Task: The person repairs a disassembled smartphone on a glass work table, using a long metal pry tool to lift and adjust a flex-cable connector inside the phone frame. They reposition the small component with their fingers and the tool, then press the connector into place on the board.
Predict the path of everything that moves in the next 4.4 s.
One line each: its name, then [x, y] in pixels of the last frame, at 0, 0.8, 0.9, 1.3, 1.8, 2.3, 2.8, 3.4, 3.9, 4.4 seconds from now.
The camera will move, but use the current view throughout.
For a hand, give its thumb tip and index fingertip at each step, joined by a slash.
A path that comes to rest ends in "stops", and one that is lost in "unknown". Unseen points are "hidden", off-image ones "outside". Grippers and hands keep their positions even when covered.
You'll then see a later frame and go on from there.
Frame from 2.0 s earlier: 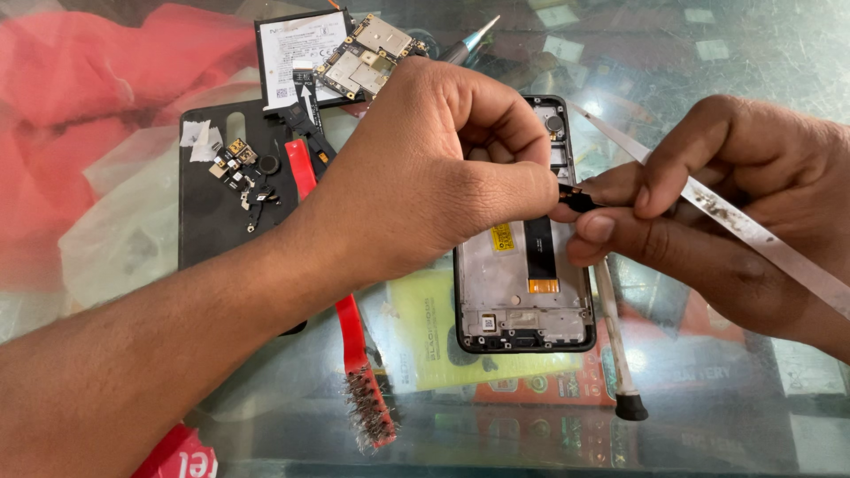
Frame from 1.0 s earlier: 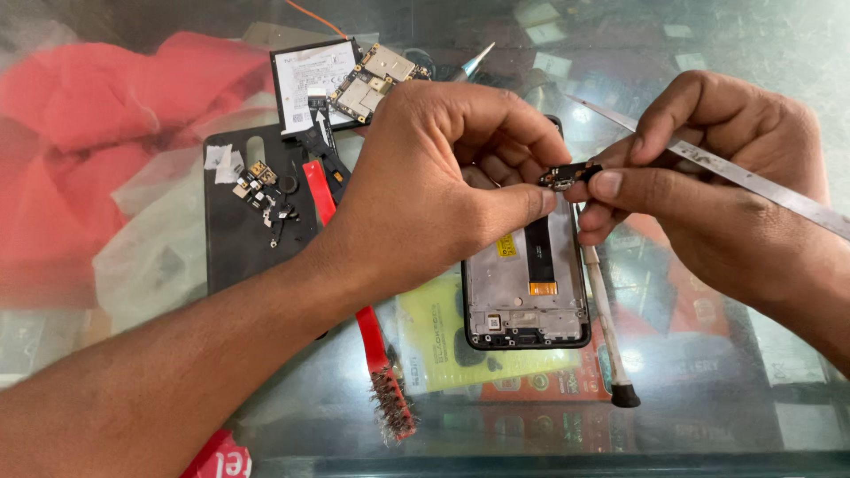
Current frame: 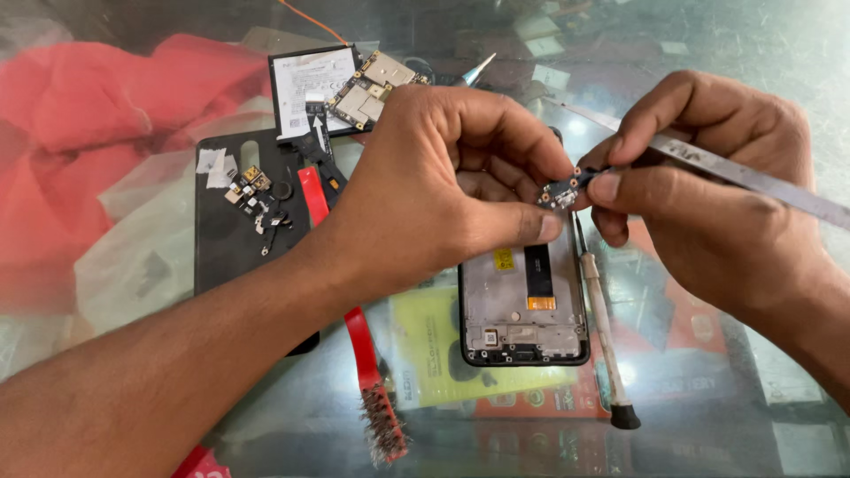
long flat metal pry tool: [711, 165] [597, 158] [650, 154] [721, 203] [723, 205] [718, 199] [720, 201] [720, 211] [722, 213] [718, 221]
small black circuit board: [564, 191] [547, 162] [541, 160] [548, 167] [548, 167] [548, 172] [547, 172] [544, 176] stops
left hand: [558, 226]/[563, 177] [541, 199]/[568, 130] [541, 189]/[561, 127] [547, 200]/[567, 120] [549, 202]/[561, 124] [553, 204]/[565, 133] [555, 205]/[566, 136] [552, 210]/[561, 146] [554, 210]/[555, 147] [564, 216]/[557, 151]
right hand: [604, 177]/[626, 164] [680, 149]/[627, 165] [696, 154]/[635, 129] [627, 206]/[639, 193] [626, 204]/[637, 204] [615, 195]/[631, 200] [609, 200]/[630, 206] [611, 200]/[637, 207] [609, 202]/[638, 207] [597, 211]/[625, 208]

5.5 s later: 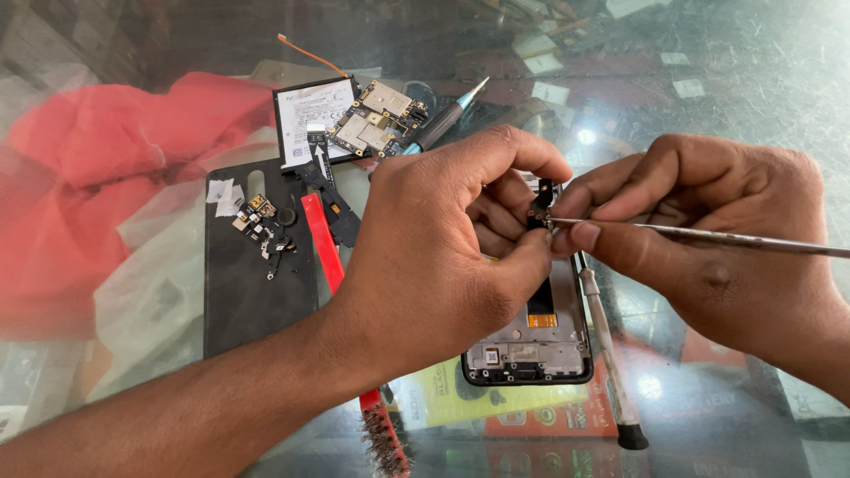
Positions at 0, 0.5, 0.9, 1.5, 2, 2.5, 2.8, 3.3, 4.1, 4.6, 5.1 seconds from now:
long flat metal pry tool: [717, 236] [722, 215] [721, 213] [722, 234] [723, 201] [723, 213] [723, 205] [722, 219] [735, 191] [738, 192] [730, 222]
small black circuit board: [542, 208] [538, 194] [536, 192] [541, 197] [540, 188] [560, 233] [556, 210] [555, 241] [560, 223] [553, 214] [553, 220]
left hand: [555, 233]/[565, 191] [542, 221]/[560, 160] [528, 196]/[551, 157] [532, 210]/[556, 159] [537, 199]/[558, 146] [549, 237]/[594, 197] [552, 220]/[576, 167] [548, 243]/[589, 210] [547, 237]/[597, 186] [540, 232]/[586, 181] [548, 214]/[556, 198]
right hand: [588, 231]/[604, 226] [603, 207]/[612, 195] [602, 206]/[596, 195] [597, 227]/[599, 214] [601, 213]/[601, 201] [596, 247]/[597, 246] [606, 222]/[611, 223] [593, 260]/[597, 257] [643, 222]/[627, 225] [634, 224]/[624, 222] [619, 243]/[615, 236]

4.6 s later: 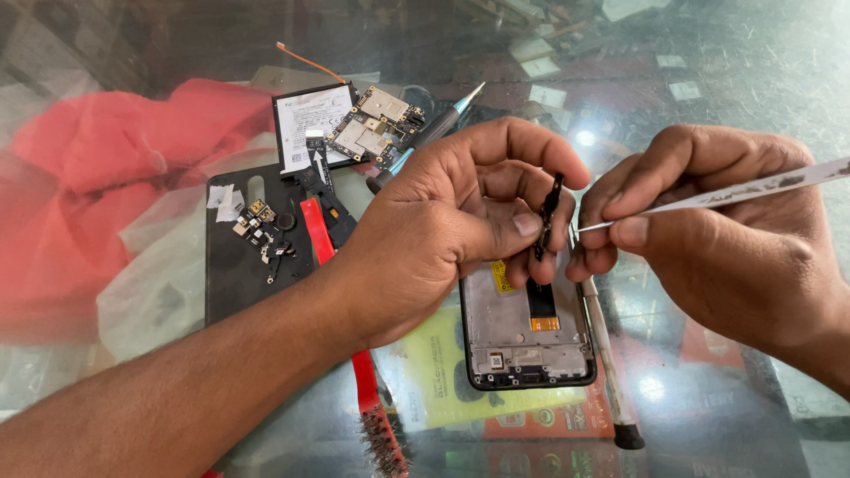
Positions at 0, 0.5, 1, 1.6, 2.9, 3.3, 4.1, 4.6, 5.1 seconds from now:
long flat metal pry tool: [730, 194] [724, 224] [723, 225] [720, 231] [714, 224] [717, 232] stops
small black circuit board: [549, 216] [549, 223] [549, 220] [546, 216] [557, 223] [559, 233] [561, 225] [564, 230] [560, 233]
left hand: [537, 235]/[581, 184] [544, 217]/[551, 201] [545, 217]/[551, 202] [546, 215]/[560, 188] [552, 228]/[572, 190] [557, 234]/[574, 194] [553, 224]/[574, 187] [556, 232]/[573, 191] [557, 234]/[575, 197]
right hand: [630, 226]/[620, 224] [615, 245]/[611, 239] [605, 239]/[605, 229] [597, 245]/[598, 234] [599, 245]/[597, 233] [602, 263]/[604, 254] [617, 254]/[631, 244] [594, 263]/[604, 246] [601, 248]/[615, 246]

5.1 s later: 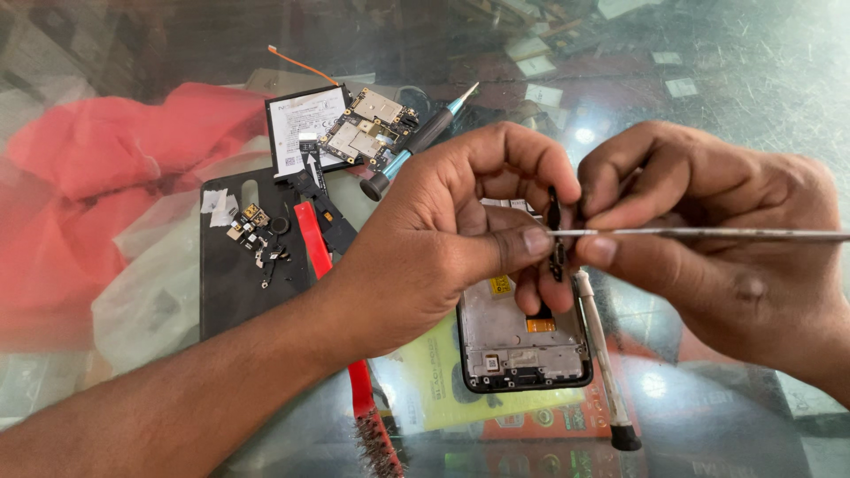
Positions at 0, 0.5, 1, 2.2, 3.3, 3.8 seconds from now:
long flat metal pry tool: [717, 234] [714, 245] [722, 239] [725, 260] [738, 257] [731, 177]
small black circuit board: [555, 234] [556, 229] [558, 234] [553, 238] [538, 211] [546, 222]
left hand: [552, 235]/[569, 197] [553, 231]/[574, 190] [554, 229]/[571, 197] [547, 230]/[559, 192] [548, 248]/[518, 211] [549, 249]/[541, 172]
right hand: [597, 248]/[611, 246] [596, 264]/[611, 267] [619, 248]/[628, 258] [605, 272]/[622, 270] [574, 214]/[570, 179] [650, 161]/[582, 164]

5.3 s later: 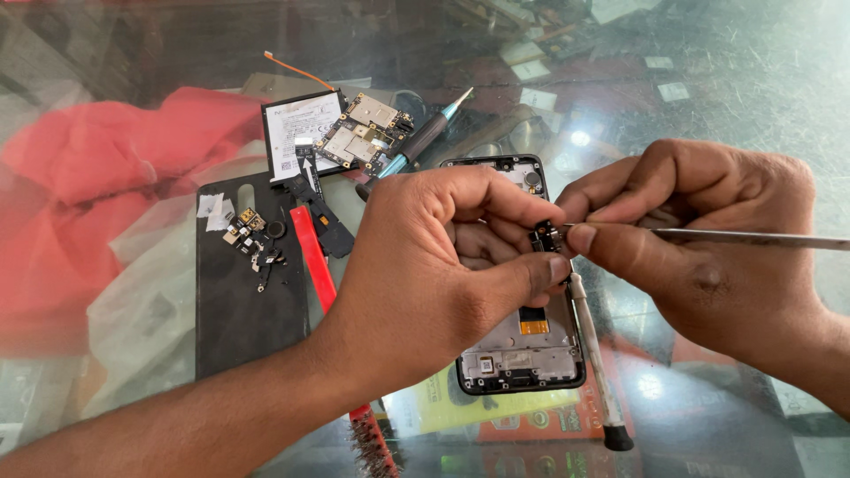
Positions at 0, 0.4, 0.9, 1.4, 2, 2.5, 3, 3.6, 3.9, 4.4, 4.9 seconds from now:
long flat metal pry tool: [720, 236] [717, 241] [718, 254] [717, 262] [715, 263] [716, 271] [715, 265] [719, 270] [718, 273] [725, 252] [723, 238]
small black circuit board: [546, 239] [537, 231] [538, 236] [539, 240] [538, 236] [536, 242] [534, 234] [535, 240] [535, 240] [538, 237] [536, 224]
left hand: [566, 270]/[561, 238] [565, 258]/[555, 229] [568, 263]/[556, 235] [570, 261]/[557, 245] [565, 257]/[556, 238] [565, 262]/[556, 244] [562, 260]/[553, 236] [568, 260]/[558, 242] [565, 260]/[552, 245] [564, 260]/[556, 241] [562, 240]/[543, 202]
right hand: [577, 229]/[605, 232] [578, 233]/[602, 232] [575, 238]/[595, 235] [578, 240]/[596, 239] [584, 235]/[599, 236] [573, 240]/[598, 247] [586, 233]/[602, 239] [571, 239]/[599, 243] [570, 240]/[595, 242] [579, 223]/[602, 222] [596, 218]/[605, 196]

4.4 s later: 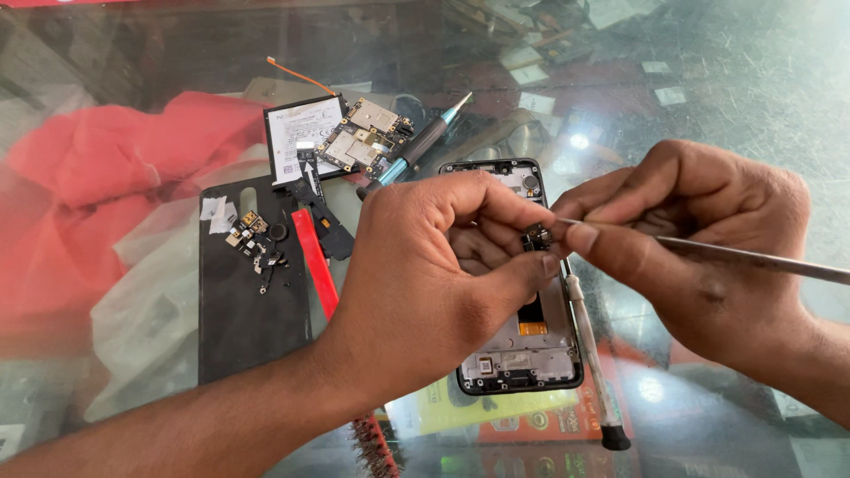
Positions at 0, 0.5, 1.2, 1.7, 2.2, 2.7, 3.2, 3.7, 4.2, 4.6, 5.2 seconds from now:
long flat metal pry tool: [720, 254] [717, 240] [715, 242] [708, 261] [706, 268] [702, 291] [703, 304] [708, 307] [709, 282] [709, 261] [705, 270]
left hand: [562, 262]/[554, 243] [560, 242]/[541, 205] [533, 227]/[551, 201] [530, 229]/[560, 216] [521, 228]/[558, 219] [520, 229]/[555, 222] [525, 227]/[555, 219] [523, 243]/[554, 234] [528, 247]/[551, 248] [521, 236]/[555, 229] [530, 237]/[562, 227]
right hand: [576, 226]/[599, 225] [593, 220]/[602, 199] [582, 228]/[594, 217] [588, 248]/[597, 236] [582, 251]/[587, 237] [586, 277]/[579, 256] [566, 262]/[561, 232] [560, 269]/[564, 243] [565, 287]/[566, 264] [561, 272]/[565, 258] [569, 264]/[574, 250]

